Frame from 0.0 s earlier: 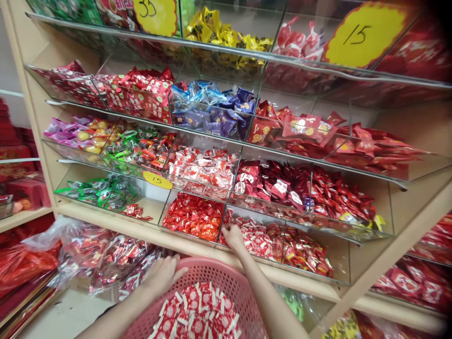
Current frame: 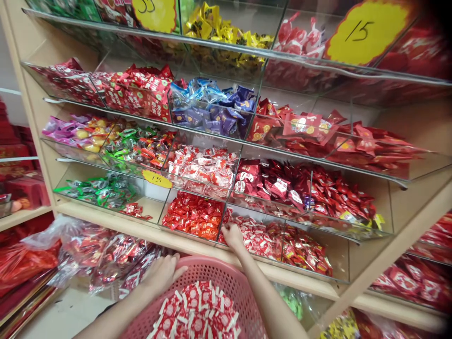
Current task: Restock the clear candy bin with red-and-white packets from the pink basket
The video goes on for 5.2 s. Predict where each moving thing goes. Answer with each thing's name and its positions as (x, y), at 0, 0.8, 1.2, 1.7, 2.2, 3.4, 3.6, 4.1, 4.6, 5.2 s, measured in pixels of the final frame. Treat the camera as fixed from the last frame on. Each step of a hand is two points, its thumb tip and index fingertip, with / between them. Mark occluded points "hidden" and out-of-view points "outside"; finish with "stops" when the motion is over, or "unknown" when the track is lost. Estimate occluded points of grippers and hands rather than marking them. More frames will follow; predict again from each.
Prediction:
pink perforated plastic basket: (196, 309) (200, 313) (200, 312) (201, 313) (200, 313) (199, 318) (199, 318) (199, 317) (199, 318) (197, 321)
handful of red-and-white candy packets: hidden hidden hidden hidden hidden hidden hidden hidden (237, 226) (247, 222)
right hand: (224, 227)/(222, 231) (250, 226)/(251, 225) (245, 229)/(247, 226) (241, 228)/(245, 224) (241, 231)/(242, 224) (238, 235)/(235, 224) (233, 241)/(230, 230) (234, 239)/(231, 227) (232, 230)/(232, 224) (249, 217)/(248, 216)

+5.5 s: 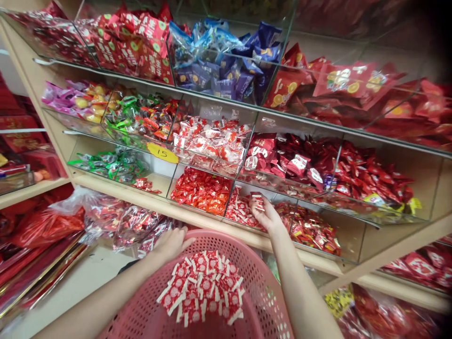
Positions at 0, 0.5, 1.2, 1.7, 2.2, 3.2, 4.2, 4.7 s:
pink perforated plastic basket: (200, 297) (196, 307) (194, 310) stops
handful of red-and-white candy packets: (258, 202) (221, 244) hidden hidden hidden hidden hidden hidden
left hand: (194, 238)/(184, 235) (194, 240)/(184, 237) (194, 240)/(183, 237) (194, 240)/(183, 237) (194, 240)/(183, 238) (193, 241)/(183, 236) (193, 240)/(183, 237) (189, 243)/(182, 245)
right hand: (258, 196)/(257, 195) (214, 248)/(212, 250) (206, 289)/(204, 279) (192, 276)/(198, 267) (184, 289)/(189, 272) (229, 262)/(230, 251) (225, 256)/(224, 248) (206, 258)/(193, 253)

